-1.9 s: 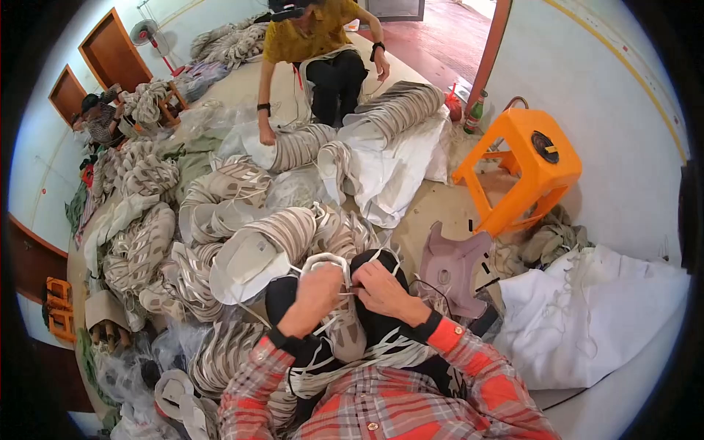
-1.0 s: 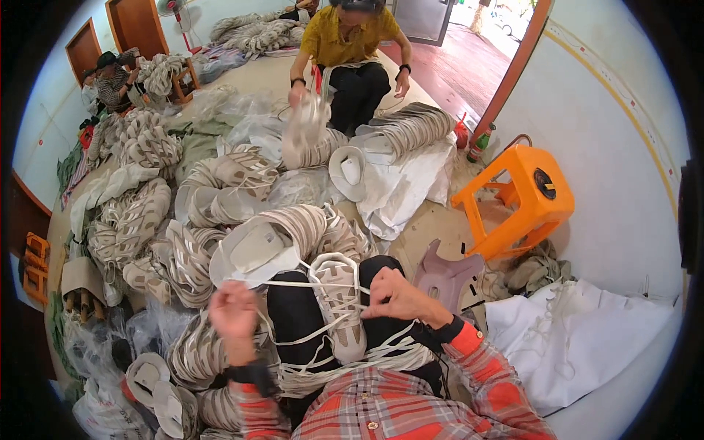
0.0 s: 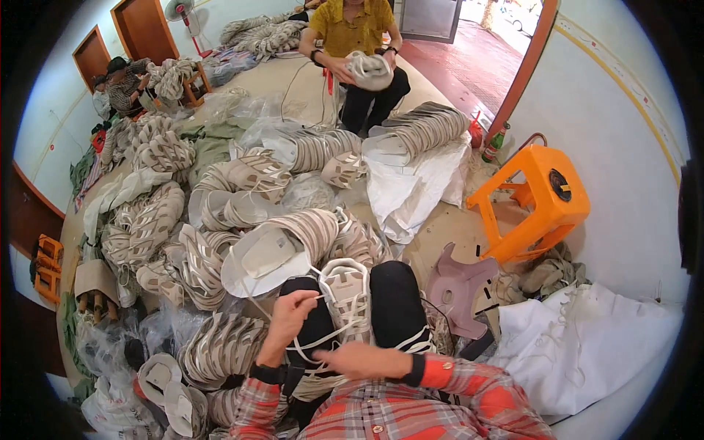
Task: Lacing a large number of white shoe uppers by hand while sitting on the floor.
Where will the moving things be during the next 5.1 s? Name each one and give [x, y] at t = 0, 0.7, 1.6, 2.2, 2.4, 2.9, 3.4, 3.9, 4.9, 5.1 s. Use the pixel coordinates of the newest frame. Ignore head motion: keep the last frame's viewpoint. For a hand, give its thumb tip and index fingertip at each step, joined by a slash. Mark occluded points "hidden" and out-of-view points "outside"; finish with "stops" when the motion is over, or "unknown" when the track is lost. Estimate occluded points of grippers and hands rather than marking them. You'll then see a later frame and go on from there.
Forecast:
flat white shoelace: [330, 313] [331, 313] [333, 312] [338, 300] [351, 303] [356, 285] [352, 292] [347, 297] [333, 306] [330, 300]
left hand: [314, 300]/[316, 294] [322, 298]/[320, 300] [323, 303]/[322, 309] [300, 313]/[304, 304] [323, 322]/[327, 323] [325, 301]/[326, 298] [317, 319]/[323, 316] [328, 302]/[322, 298] [315, 307]/[309, 320] [307, 297]/[302, 310]
right hand: [337, 367]/[324, 356] [341, 293]/[337, 289] [338, 295]/[336, 288] [353, 257]/[348, 251] [393, 240]/[388, 236] [429, 219]/[421, 218] [411, 224]/[403, 225] [396, 250]/[393, 243] [336, 287]/[340, 286] [339, 286]/[341, 281]

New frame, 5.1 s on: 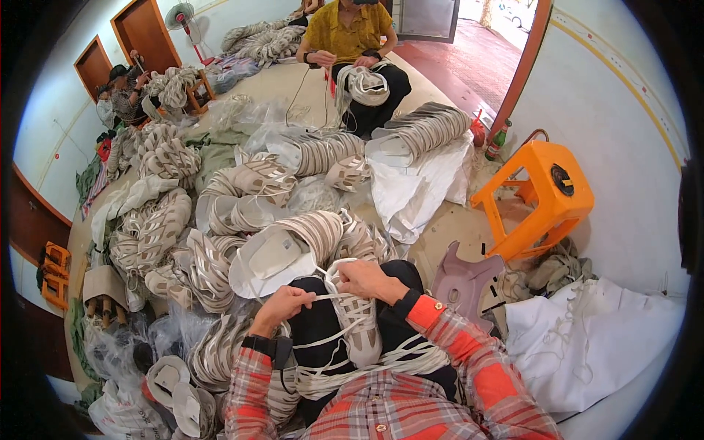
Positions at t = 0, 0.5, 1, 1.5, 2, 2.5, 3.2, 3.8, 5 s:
white and beige shoe upper: [356, 312] [355, 311] [356, 310] [354, 315] [354, 308] [354, 308] [355, 308] [352, 290] hidden
flat white shoelace: [336, 298] [353, 294] [349, 308] [270, 337] [257, 380] [337, 344] [347, 318] [346, 309] hidden
left hand: [313, 296]/[308, 308] [343, 325]/[340, 323] [321, 308]/[320, 306] [188, 363]/[190, 365] [141, 409]/[141, 411] [257, 311]/[259, 310] [340, 324]/[337, 325] [342, 324]/[338, 320] [345, 318]/[345, 318]
right hand: [344, 284]/[346, 279] [413, 250]/[415, 242] [368, 317]/[373, 313] [341, 314]/[349, 320] [351, 338]/[359, 339] [327, 387]/[321, 382] [360, 335]/[353, 319] [363, 335]/[352, 318] [386, 326]/[374, 317]

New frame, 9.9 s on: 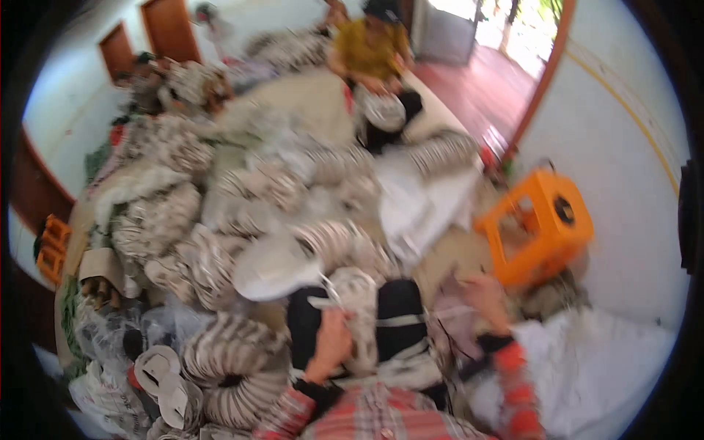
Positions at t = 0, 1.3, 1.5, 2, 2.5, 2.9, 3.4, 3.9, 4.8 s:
white and beige shoe upper: [357, 317] [368, 302] [366, 299] [365, 300] [363, 323] [369, 327] [369, 327] [369, 327] [368, 321]
flat white shoelace: [368, 317] [368, 301] [364, 297] [358, 298] [362, 318] [368, 326] [277, 328] [348, 350] [355, 327]
left hand: [355, 327]/[360, 315] [372, 326]/[384, 316] [374, 322]/[382, 313] [366, 313]/[365, 311] [346, 322]/[349, 322] [328, 317]/[330, 315] [79, 280]/[77, 275] [265, 296]/[272, 292] [349, 325]/[346, 324]
right hand: [477, 290]/[478, 283] [386, 329]/[387, 318] [387, 328]/[387, 315] [393, 334]/[392, 321] [385, 324]/[392, 320] [394, 336]/[403, 332] [381, 322]/[379, 312] [338, 380]/[335, 374] [366, 338]/[357, 321]

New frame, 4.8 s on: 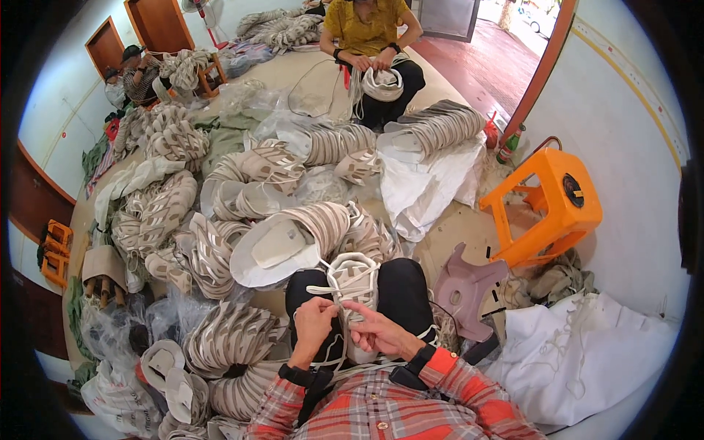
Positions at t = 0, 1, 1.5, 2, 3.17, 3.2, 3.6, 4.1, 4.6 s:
flat white shoelace: [343, 310] [339, 297] [357, 293] [403, 292] [315, 325] [312, 324] [351, 297] stops
left hand: [338, 308]/[334, 306] [341, 306]/[336, 306] [343, 309]/[339, 308] [345, 322]/[348, 318] [82, 332]/[83, 326] [118, 332]/[119, 327] [345, 303]/[343, 300] stops
right hand: [356, 322]/[346, 304] [357, 307]/[358, 298] [386, 250]/[381, 245] [567, 233]/[564, 231] [486, 235]/[480, 231] [479, 241]/[473, 238] [436, 282]/[430, 283] [428, 288]/[421, 289] [425, 291]/[419, 291]

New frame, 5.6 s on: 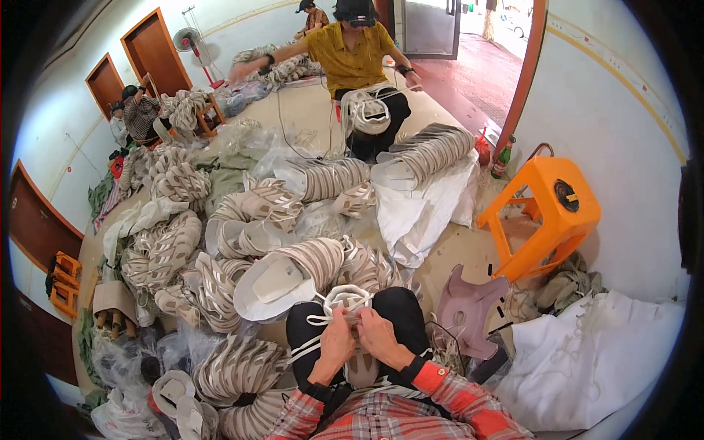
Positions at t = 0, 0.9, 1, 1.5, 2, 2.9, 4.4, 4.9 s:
flat white shoelace: [345, 320] [340, 328] [347, 325] [383, 323] [399, 362] [358, 324] [356, 328] [363, 327]
left hand: [350, 328]/[342, 313] [323, 364]/[329, 363] [318, 366]/[322, 365] [316, 337]/[317, 325] [397, 360]/[400, 351] [355, 330]/[354, 324] [340, 319]/[341, 312] [337, 332]/[339, 329]
right hand: [360, 326]/[359, 315] [423, 323]/[423, 312] [397, 318]/[399, 314] [513, 290]/[517, 287] [524, 285]/[525, 277] [374, 328]/[375, 324] [375, 329]/[376, 324] [396, 327]/[401, 325]

